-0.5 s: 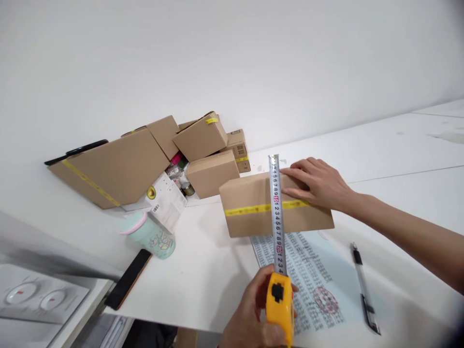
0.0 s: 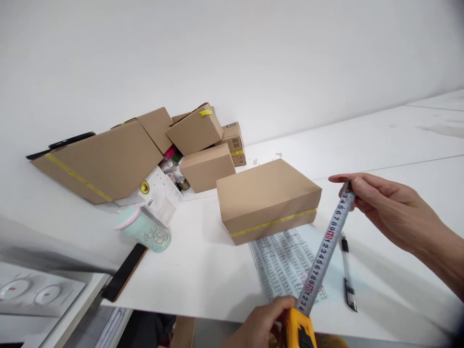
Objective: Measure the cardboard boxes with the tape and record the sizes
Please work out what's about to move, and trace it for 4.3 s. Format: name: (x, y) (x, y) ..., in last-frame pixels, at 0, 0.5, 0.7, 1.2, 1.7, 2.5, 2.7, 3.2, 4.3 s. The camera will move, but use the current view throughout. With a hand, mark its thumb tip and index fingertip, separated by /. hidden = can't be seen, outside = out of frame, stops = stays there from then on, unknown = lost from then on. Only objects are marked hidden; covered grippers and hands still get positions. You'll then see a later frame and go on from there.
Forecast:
yellow tape measure: (299, 331) (288, 287) (278, 263) (274, 252) stops
black and clear pen: (348, 272) (348, 272) (348, 272) (373, 282) (350, 246) (353, 252) (351, 255) (352, 253) (353, 251)
left hand: outside/(293, 301) (302, 316)/(268, 245) (283, 276)/(272, 236) (325, 309)/(315, 272) outside/(326, 285) (356, 340)/(323, 283) stops
right hand: (356, 182)/(333, 185) (324, 252)/(327, 256) (330, 251)/(340, 252) (353, 262)/(351, 254) (315, 256)/(320, 263) (319, 258)/(331, 271) stops

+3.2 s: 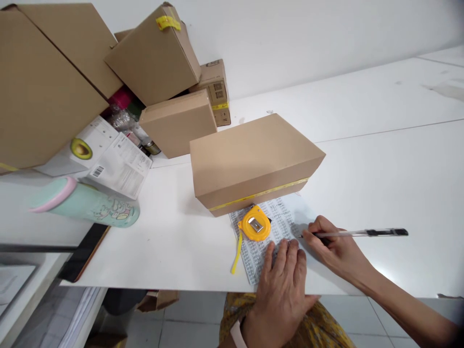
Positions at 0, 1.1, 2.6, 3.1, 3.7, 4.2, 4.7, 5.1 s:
black and clear pen: (353, 233) (355, 231) (353, 232) (352, 230) (352, 228) (353, 228) (375, 232) (310, 231)
left hand: (324, 295)/(301, 251) (322, 296)/(301, 252) (324, 295)/(302, 251) (325, 293)/(301, 250) (323, 295)/(301, 251) (323, 296)/(302, 251) (323, 295)/(303, 252) (268, 236)/(257, 218)
right hand: (304, 230)/(312, 241) (304, 228)/(313, 240) (302, 230)/(311, 239) (303, 230)/(311, 240) (304, 230)/(312, 239) (304, 229)/(312, 238) (309, 222)/(314, 227) (331, 223)/(308, 207)

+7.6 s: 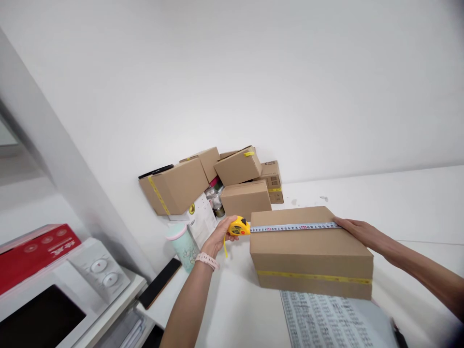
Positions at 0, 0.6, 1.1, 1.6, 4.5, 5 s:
yellow tape measure: (239, 227) (239, 223) (324, 334) (344, 326) hidden hidden
left hand: (238, 217)/(240, 220) (240, 214)/(242, 217) (317, 346)/(322, 320) (316, 302)/(342, 306) unknown

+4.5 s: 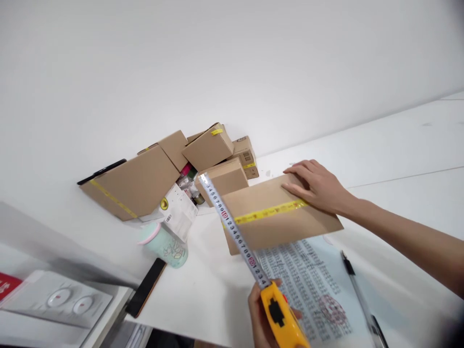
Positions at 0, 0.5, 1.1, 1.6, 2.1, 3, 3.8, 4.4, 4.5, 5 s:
yellow tape measure: hidden hidden (317, 343) (286, 278) stops
black and clear pen: (362, 299) (362, 299) (362, 299) (362, 299) (353, 274) (325, 253) (324, 256) (321, 253) (321, 252) (318, 251)

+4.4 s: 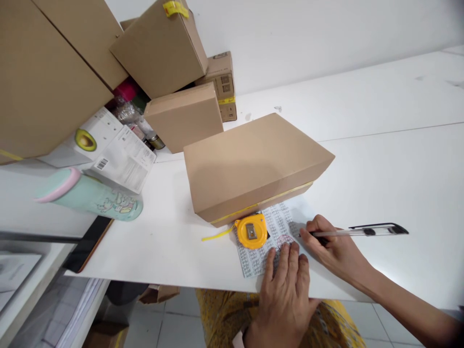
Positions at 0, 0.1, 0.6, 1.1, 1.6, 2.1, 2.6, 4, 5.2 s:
yellow tape measure: (252, 231) (252, 231) (252, 231) (252, 231) (252, 231) (252, 231) (252, 231) (252, 231) (277, 260)
black and clear pen: (354, 231) (356, 230) (354, 229) (355, 229) (355, 230) (356, 229) (357, 227) (386, 247) (409, 311)
left hand: (323, 290)/(302, 257) (324, 290)/(303, 256) (325, 291)/(304, 257) (322, 289)/(303, 257) (322, 290)/(302, 256) (322, 291)/(303, 257) (323, 293)/(303, 257) (323, 299)/(307, 265) (297, 290)/(268, 233)
right hand: (300, 228)/(311, 240) (301, 228)/(311, 239) (300, 228)/(311, 239) (301, 227)/(310, 238) (302, 227)/(311, 238) (304, 226)/(312, 237) (304, 225)/(314, 236) (321, 219)/(322, 219) (312, 228)/(299, 251)

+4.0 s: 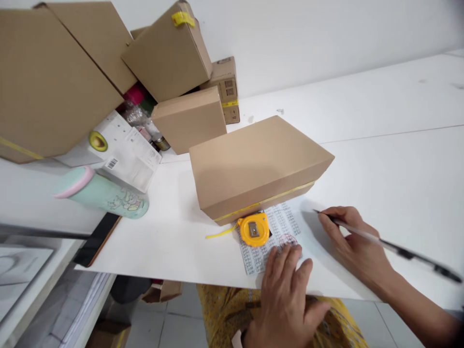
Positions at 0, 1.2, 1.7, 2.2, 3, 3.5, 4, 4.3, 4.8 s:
yellow tape measure: (254, 229) (279, 255) (187, 184) (152, 179) (170, 172) (292, 249) (304, 218) (309, 235) (196, 257)
black and clear pen: (384, 244) (398, 294) stops
left hand: (324, 294)/(308, 262) (297, 283)/(270, 229) (197, 190)/(194, 173) (154, 163)/(159, 173) (168, 157)/(174, 164) (305, 282)/(295, 246) unknown
right hand: (322, 218)/(324, 218) (312, 224)/(300, 247) (335, 97)/(343, 113) (294, 120)/(302, 133) (281, 124)/(293, 136) (245, 109)/(267, 116) (233, 125)/(251, 126) (233, 118)/(250, 123) (310, 128)/(301, 146)

